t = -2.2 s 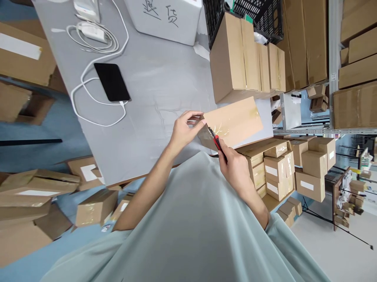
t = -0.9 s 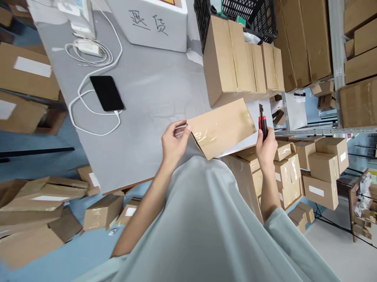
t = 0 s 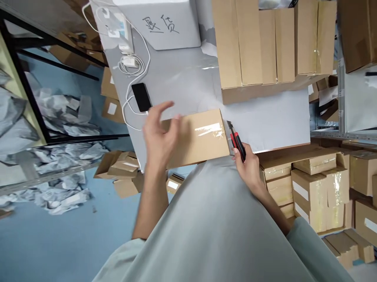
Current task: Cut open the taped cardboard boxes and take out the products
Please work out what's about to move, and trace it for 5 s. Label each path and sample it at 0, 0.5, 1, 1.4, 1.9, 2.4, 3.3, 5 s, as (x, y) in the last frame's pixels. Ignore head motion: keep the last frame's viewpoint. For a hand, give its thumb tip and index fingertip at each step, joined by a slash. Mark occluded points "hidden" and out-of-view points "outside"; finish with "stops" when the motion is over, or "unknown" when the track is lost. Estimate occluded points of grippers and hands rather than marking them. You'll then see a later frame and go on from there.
taped cardboard box: (193, 139) (189, 140) (184, 140) (183, 140) (183, 139) (184, 139) (186, 141) (216, 141)
red and black utility knife: (237, 143) (243, 151) (231, 143) (231, 143) (230, 144) (230, 143) (232, 158) (253, 134)
left hand: (178, 116)/(174, 106) (220, 116)/(223, 109) (219, 118)/(224, 110) (218, 118)/(224, 110) (218, 118)/(224, 109) (218, 118)/(224, 109) (219, 117)/(225, 108) (188, 136)/(194, 134)
right hand: (236, 149)/(235, 145) (242, 157)/(243, 144) (232, 153)/(234, 135) (232, 153)/(233, 134) (231, 154)/(232, 134) (231, 156)/(232, 135) (238, 178)/(235, 156) (247, 142)/(255, 138)

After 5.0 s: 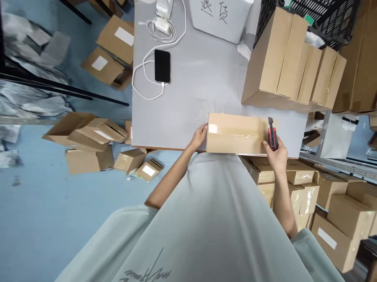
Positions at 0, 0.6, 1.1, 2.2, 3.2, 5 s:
taped cardboard box: (236, 134) (234, 135) (233, 135) (235, 135) (239, 136) (242, 129)
red and black utility knife: (272, 136) (231, 140) (228, 139) (225, 137) (274, 139) (278, 134)
left hand: (211, 122)/(211, 122) (212, 144)/(214, 127) (212, 145)/(214, 128) (212, 144)/(214, 128) (218, 142)/(212, 126) (214, 129)/(212, 127)
right hand: (266, 141)/(271, 140) (232, 145)/(230, 136) (229, 142)/(226, 135) (234, 141)/(228, 135) (294, 140)/(276, 135) (275, 135)/(276, 128)

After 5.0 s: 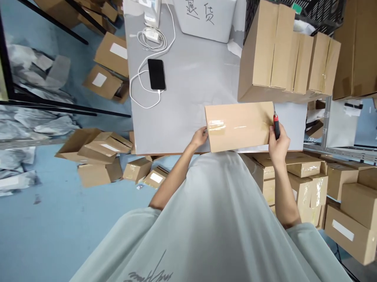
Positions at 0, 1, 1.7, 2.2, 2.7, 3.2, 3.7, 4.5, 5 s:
taped cardboard box: (240, 126) (231, 125) (228, 124) (229, 125) (233, 127) (237, 125) (235, 124) (240, 122) (240, 121)
red and black utility knife: (276, 126) (213, 140) (207, 138) (207, 143) (211, 158) (283, 132) (277, 124) (278, 136) (276, 133)
left hand: (213, 129)/(211, 127) (205, 111)/(206, 107) (203, 112)/(206, 107) (204, 115)/(206, 109) (205, 114)/(205, 108) (206, 119)/(201, 111) (203, 122)/(199, 119) (263, 111)/(263, 112) (262, 113)/(261, 113)
right hand: (273, 127)/(274, 120) (211, 148)/(215, 132) (207, 151)/(212, 133) (209, 159)/(213, 141) (214, 173)/(213, 152) (275, 135)/(278, 133) (273, 127)/(271, 132) (276, 142)/(276, 129) (274, 141)/(273, 126)

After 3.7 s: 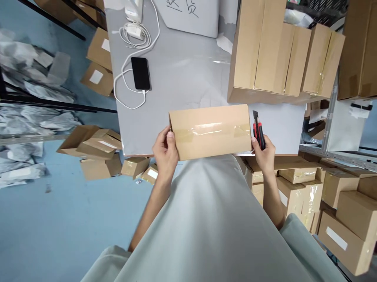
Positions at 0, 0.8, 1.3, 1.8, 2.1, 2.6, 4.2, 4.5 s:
red and black utility knife: (259, 133) (260, 147) (255, 145) (253, 144) (253, 136) (260, 161) (254, 141) (254, 141)
left hand: (171, 131)/(173, 125) (242, 120)/(244, 120) stops
right hand: (253, 137)/(253, 142) (255, 154)/(258, 138) (252, 154)/(254, 136) (250, 154)/(253, 137) (248, 149)/(251, 131) (260, 177)/(259, 157) (240, 133)/(240, 131) (238, 135)/(242, 130)

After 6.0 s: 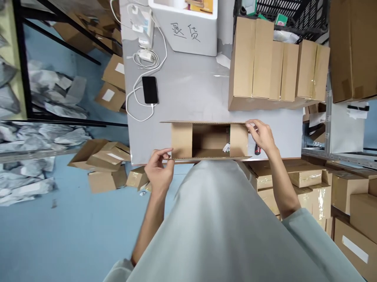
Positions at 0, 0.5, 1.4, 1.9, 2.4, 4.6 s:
taped cardboard box: (210, 141) (199, 146) (185, 147) (165, 148) (188, 147) (176, 140)
left hand: (172, 159)/(172, 150) (172, 165)/(175, 168) (169, 152)/(169, 144) (153, 151)/(155, 146) (171, 151)/(171, 144) (209, 144)/(212, 139)
right hand: (246, 124)/(245, 124) (241, 120)/(242, 125) (245, 142)/(247, 134) (222, 153)/(227, 139) (241, 151)/(244, 140) (208, 148)/(206, 135)

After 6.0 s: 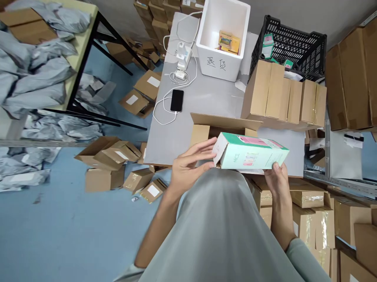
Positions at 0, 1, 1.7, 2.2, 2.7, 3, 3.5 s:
green and pink product box: (250, 153) (228, 148) (232, 139) (233, 133) (239, 124) (235, 124) (234, 127)
left hand: (217, 166)/(215, 156) (211, 141)/(207, 123) (219, 132)/(206, 110) (229, 154)/(224, 137) (225, 150)/(218, 128) (225, 148)/(215, 127) (218, 148)/(216, 131)
right hand: (273, 161)/(269, 147) (250, 160)/(229, 170) (234, 163)/(246, 142) (236, 155)/(241, 137) (241, 141)/(245, 121) (240, 141)/(246, 120) (237, 143)/(242, 122)

